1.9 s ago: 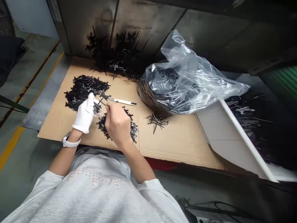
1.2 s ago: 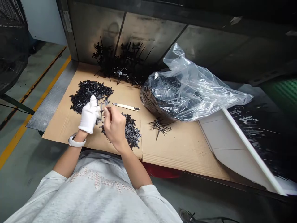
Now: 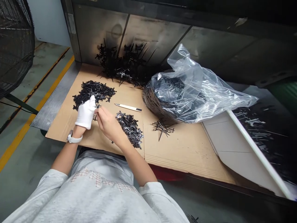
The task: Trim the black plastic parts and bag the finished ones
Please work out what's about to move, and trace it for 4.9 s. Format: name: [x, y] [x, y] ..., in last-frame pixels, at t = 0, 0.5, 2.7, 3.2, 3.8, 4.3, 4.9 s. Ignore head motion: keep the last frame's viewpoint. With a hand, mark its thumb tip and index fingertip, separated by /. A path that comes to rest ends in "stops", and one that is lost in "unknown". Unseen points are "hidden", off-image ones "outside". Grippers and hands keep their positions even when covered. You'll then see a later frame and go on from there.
black plastic sprue with parts: [97, 111] [150, 125] [178, 142] stops
black plastic sprue with parts: hidden hidden [158, 53] [114, 104] [111, 110] [108, 107] [102, 108]
left hand: [94, 98]/[93, 107] [92, 96]/[91, 103] [90, 108]/[88, 104] [103, 99]/[106, 105] [105, 99]/[101, 111] [86, 93]/[84, 99] [94, 101]/[98, 105]
right hand: [98, 114]/[94, 116] [155, 123]/[151, 124] [169, 47]/[164, 54] [114, 114]/[112, 119] [115, 110]/[111, 114] [113, 105]/[112, 109] [103, 106]/[102, 112]

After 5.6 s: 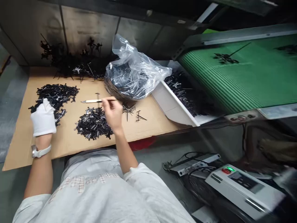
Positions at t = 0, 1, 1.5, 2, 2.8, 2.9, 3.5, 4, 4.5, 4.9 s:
black plastic sprue with parts: hidden [87, 72] [91, 63] [69, 98] [92, 103] [91, 101] [71, 110] [126, 107] hidden hidden
left hand: [46, 100]/[51, 108] outside [51, 98]/[49, 102] [57, 92]/[64, 99] [52, 98]/[49, 104] [51, 96]/[47, 104] [58, 99]/[65, 106] [46, 93]/[47, 102] [38, 98]/[33, 91] [25, 100]/[24, 95]
right hand: [102, 101]/[100, 104] [91, 72]/[90, 72] [93, 59]/[92, 61] [84, 100]/[81, 105] [97, 99]/[95, 105] [97, 99]/[95, 105] [76, 112]/[77, 117] [126, 104]/[126, 109] [136, 98]/[138, 98] [91, 57]/[93, 51]

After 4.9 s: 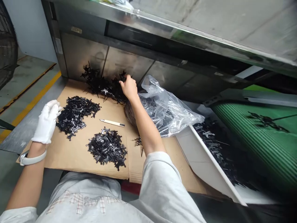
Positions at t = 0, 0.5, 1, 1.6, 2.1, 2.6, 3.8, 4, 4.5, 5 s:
black plastic sprue with parts: [122, 79] [118, 79] [94, 115] [88, 124] [86, 125] [83, 126] [86, 135] [86, 135] [72, 131] [143, 139]
left hand: [57, 105]/[57, 100] [65, 104]/[69, 105] [86, 113]/[89, 111] [67, 111]/[68, 115] [56, 105]/[59, 105] unknown
right hand: [120, 83]/[123, 78] [124, 76]/[122, 80] [95, 120]/[92, 124] [91, 122]/[88, 123] [90, 121]/[90, 126] [85, 123]/[85, 128] [90, 130]/[89, 135] [91, 130]/[90, 136] [73, 131]/[71, 136] [143, 138]/[141, 140]

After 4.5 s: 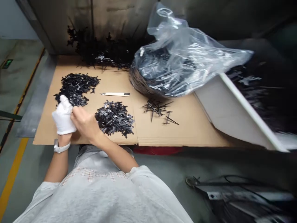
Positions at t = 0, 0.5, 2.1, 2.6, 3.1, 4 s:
black plastic sprue with parts: [72, 111] [153, 103] hidden hidden hidden hidden
left hand: [68, 103]/[70, 102] [61, 87]/[65, 96] unknown
right hand: [72, 111]/[72, 116] [152, 102]/[150, 105] [18, 99]/[29, 65] [8, 61]/[23, 75] unknown

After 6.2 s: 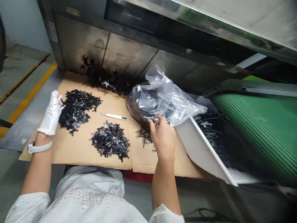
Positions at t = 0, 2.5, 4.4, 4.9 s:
black plastic sprue with parts: hidden [55, 120] [67, 139] [49, 135]
right hand: [147, 120]/[150, 117] [60, 113]/[58, 120] [71, 119]/[69, 131] [76, 114]/[77, 121]

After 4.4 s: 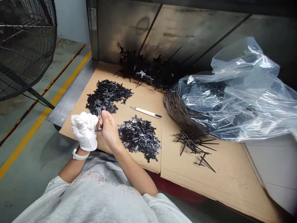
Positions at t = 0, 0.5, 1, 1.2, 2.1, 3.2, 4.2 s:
black plastic sprue with parts: [99, 126] [83, 119] [71, 114] [71, 114] [71, 114] hidden hidden
black plastic sprue with parts: hidden hidden hidden [123, 55] [91, 96] [88, 100] [76, 113]
left hand: [82, 116]/[86, 125] [70, 107]/[70, 114] [61, 106]/[62, 104] [56, 106]/[57, 104] [91, 102]/[94, 102] [76, 101]/[80, 102] [76, 105]/[75, 108]
right hand: [103, 108]/[100, 119] [106, 104]/[106, 111] [124, 61]/[126, 57] [126, 51]/[126, 51] [94, 85]/[98, 101] [89, 89]/[94, 102] [118, 62]/[124, 56]

